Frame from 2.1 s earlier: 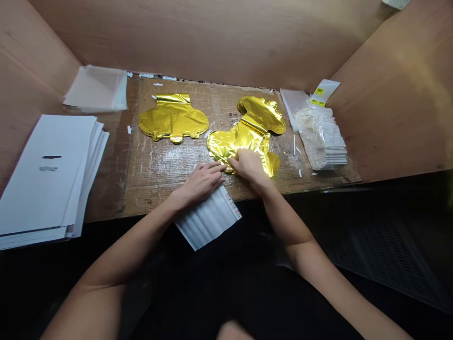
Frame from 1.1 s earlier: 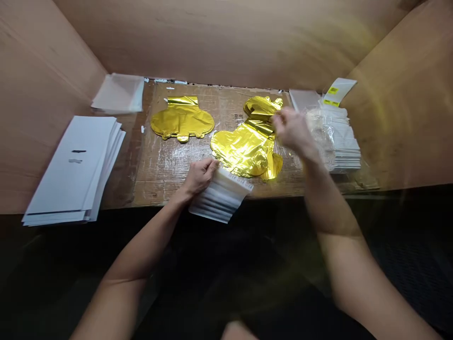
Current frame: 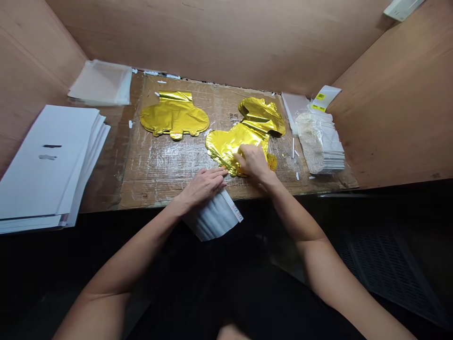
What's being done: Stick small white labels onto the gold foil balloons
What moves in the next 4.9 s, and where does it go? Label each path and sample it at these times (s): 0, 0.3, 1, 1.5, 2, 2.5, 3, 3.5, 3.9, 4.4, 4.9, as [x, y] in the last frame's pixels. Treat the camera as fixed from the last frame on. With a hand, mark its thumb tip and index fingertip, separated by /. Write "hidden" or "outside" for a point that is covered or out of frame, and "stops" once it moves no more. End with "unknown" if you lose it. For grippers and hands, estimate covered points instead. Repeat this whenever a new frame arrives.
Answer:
white label sheet: [214, 214] [214, 213] [217, 213] [224, 194] [218, 190] [224, 203] [220, 210] [224, 184] [215, 198] [214, 192] [217, 196]
gold foil balloon: [236, 147] [237, 145] [239, 145] [264, 115] [262, 114] [262, 114] [262, 114] hidden hidden hidden hidden
gold foil balloon: hidden hidden hidden [237, 149] [237, 149] [237, 149] [236, 143] [262, 114] stops
left hand: [225, 183]/[226, 181] [225, 184]/[222, 187] [226, 178]/[223, 179] [219, 167]/[219, 173] [221, 170]/[212, 180] [218, 181]/[221, 182] [219, 183]/[223, 182] [210, 170]/[214, 166] [216, 167]/[216, 165] [219, 169]/[213, 178] [222, 176]/[224, 175]
right hand: [232, 156]/[236, 157] [231, 157]/[236, 161] [234, 154]/[239, 157] [283, 109]/[284, 112] [222, 171]/[223, 178] [230, 158]/[232, 162] [229, 156]/[233, 161] [258, 131]/[259, 135] [235, 176]/[231, 178] [230, 177]/[227, 180] [230, 154]/[235, 156]

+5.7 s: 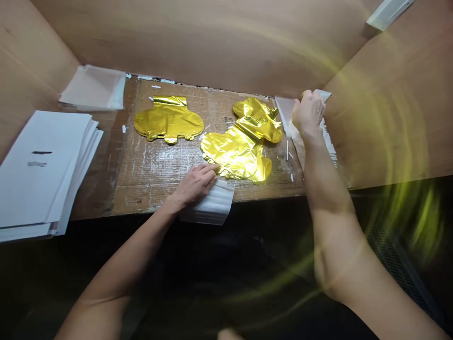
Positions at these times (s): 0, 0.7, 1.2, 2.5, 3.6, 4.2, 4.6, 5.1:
white label sheet: [211, 203] [211, 197] [212, 198] [225, 176] [220, 184] [217, 187] [216, 192] [216, 183]
gold foil balloon: [244, 135] [255, 121] [255, 121] hidden hidden hidden hidden hidden
gold foil balloon: [232, 155] [232, 155] [230, 149] [256, 121] stops
left hand: [216, 178]/[217, 180] [213, 176]/[213, 179] [216, 179]/[219, 177] [212, 188]/[208, 172] [215, 161]/[209, 167] [210, 163]/[203, 172] [212, 161]/[203, 172] [222, 154]/[211, 161]

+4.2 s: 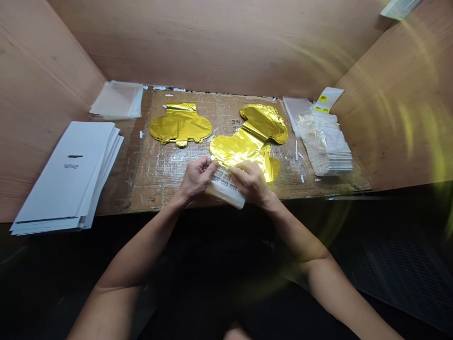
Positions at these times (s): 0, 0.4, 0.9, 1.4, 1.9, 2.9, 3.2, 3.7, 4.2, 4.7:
white label sheet: [225, 187] [224, 192] [224, 183] [220, 187] [194, 189] [196, 197] [217, 183] [218, 185] [218, 186] [222, 188]
gold foil balloon: [239, 150] [239, 150] [239, 150] [239, 150] [235, 152] [265, 122] [255, 121] stops
left hand: [218, 163]/[212, 172] [220, 161]/[212, 172] [230, 154]/[219, 161] [222, 165]/[221, 168] [209, 166]/[209, 169] [211, 174]/[214, 176] [216, 161]/[215, 164] [222, 159]/[210, 165] [223, 157]/[213, 167] [225, 162]/[224, 167]
right hand: [230, 174]/[227, 171] [231, 178]/[226, 172] [236, 164]/[234, 160] [226, 159]/[226, 162] [232, 160]/[238, 164] [282, 105]/[286, 118] [231, 158]/[231, 159] [228, 166]/[222, 164] [224, 165]/[223, 165] [230, 169]/[235, 177]

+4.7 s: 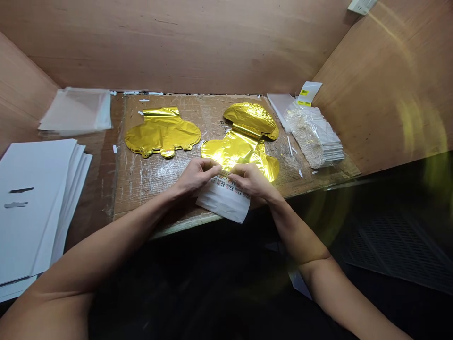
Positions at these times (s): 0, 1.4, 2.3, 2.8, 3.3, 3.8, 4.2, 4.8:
white label sheet: [224, 198] [223, 196] [215, 202] [205, 208] [209, 211] [216, 193] [216, 195] [210, 207]
gold foil balloon: [234, 153] [234, 153] [234, 153] [230, 153] [254, 121] [249, 119] stops
left hand: [222, 169]/[221, 174] [219, 166]/[217, 171] [218, 170]/[214, 174] [216, 175]/[215, 178] [221, 178]/[222, 180] [217, 164]/[215, 166] [218, 166]/[215, 170] [219, 176]/[217, 179]
right hand: [229, 176]/[236, 183] [225, 176]/[220, 175] [230, 163]/[230, 167] [228, 166]/[234, 169] [267, 116]/[266, 119] [229, 174]/[226, 176] [232, 171]/[231, 174] [227, 169]/[233, 169]

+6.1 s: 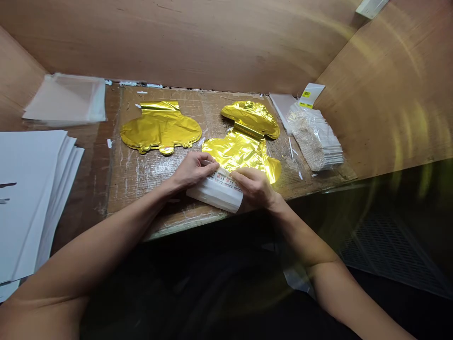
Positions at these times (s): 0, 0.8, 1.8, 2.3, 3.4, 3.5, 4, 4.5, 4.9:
white label sheet: [217, 191] [209, 211] [209, 214] [213, 195] [206, 207] [206, 207] [205, 208] [207, 203] [220, 190]
gold foil balloon: [236, 153] [233, 153] [259, 119] [250, 118] [250, 118] [250, 118] [250, 118] hidden hidden
gold foil balloon: hidden hidden [238, 158] [238, 158] [238, 158] [231, 152] [236, 156] [258, 120] [251, 118]
left hand: [222, 168]/[216, 170] [222, 184]/[219, 187] [222, 187]/[220, 189] [216, 168]/[220, 166] [222, 185]/[220, 188] [222, 186]/[219, 188] [222, 187]/[224, 188] [222, 179]/[220, 182] [218, 179]/[215, 170]
right hand: [235, 180]/[228, 178] [231, 165]/[233, 170] [278, 101]/[276, 112] [232, 180]/[231, 180] [233, 162]/[235, 163] [231, 165]/[235, 166] [233, 157]/[240, 157] [274, 101]/[274, 105] [236, 178]/[238, 176]

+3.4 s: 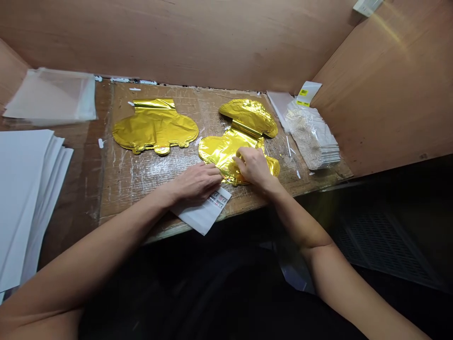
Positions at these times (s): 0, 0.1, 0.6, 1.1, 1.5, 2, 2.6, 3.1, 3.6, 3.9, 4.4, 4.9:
white label sheet: [204, 208] [204, 208] [203, 209] [205, 204] [218, 190] [222, 175] [223, 184] [219, 188] [211, 193] [206, 199] [213, 206] [218, 186]
gold foil balloon: [230, 153] [230, 152] [235, 156] [256, 118] [249, 116] [249, 116] [249, 116] [249, 116] [249, 116] [249, 116] [249, 116] hidden
gold foil balloon: hidden hidden hidden [234, 151] [234, 151] [234, 151] [234, 151] [234, 151] [234, 151] [234, 151] [232, 150] [251, 118]
left hand: [220, 185]/[218, 188] [220, 186]/[217, 188] [220, 187]/[222, 188] [220, 179]/[217, 182] [216, 179]/[213, 170] [220, 161]/[213, 166] [218, 160]/[213, 166] [211, 155]/[204, 168] [214, 164]/[207, 171] [213, 175]/[210, 178] [218, 178]/[216, 183] [210, 155]/[198, 166]
right hand: [231, 161]/[233, 162] [229, 164]/[233, 165] [231, 156]/[238, 156] [272, 99]/[273, 102] [234, 178]/[236, 176] [247, 166]/[250, 180] [234, 177]/[236, 178] [235, 175]/[231, 174] [234, 163]/[233, 167] [225, 167]/[229, 169] [228, 164]/[232, 171] [245, 142]/[245, 148]

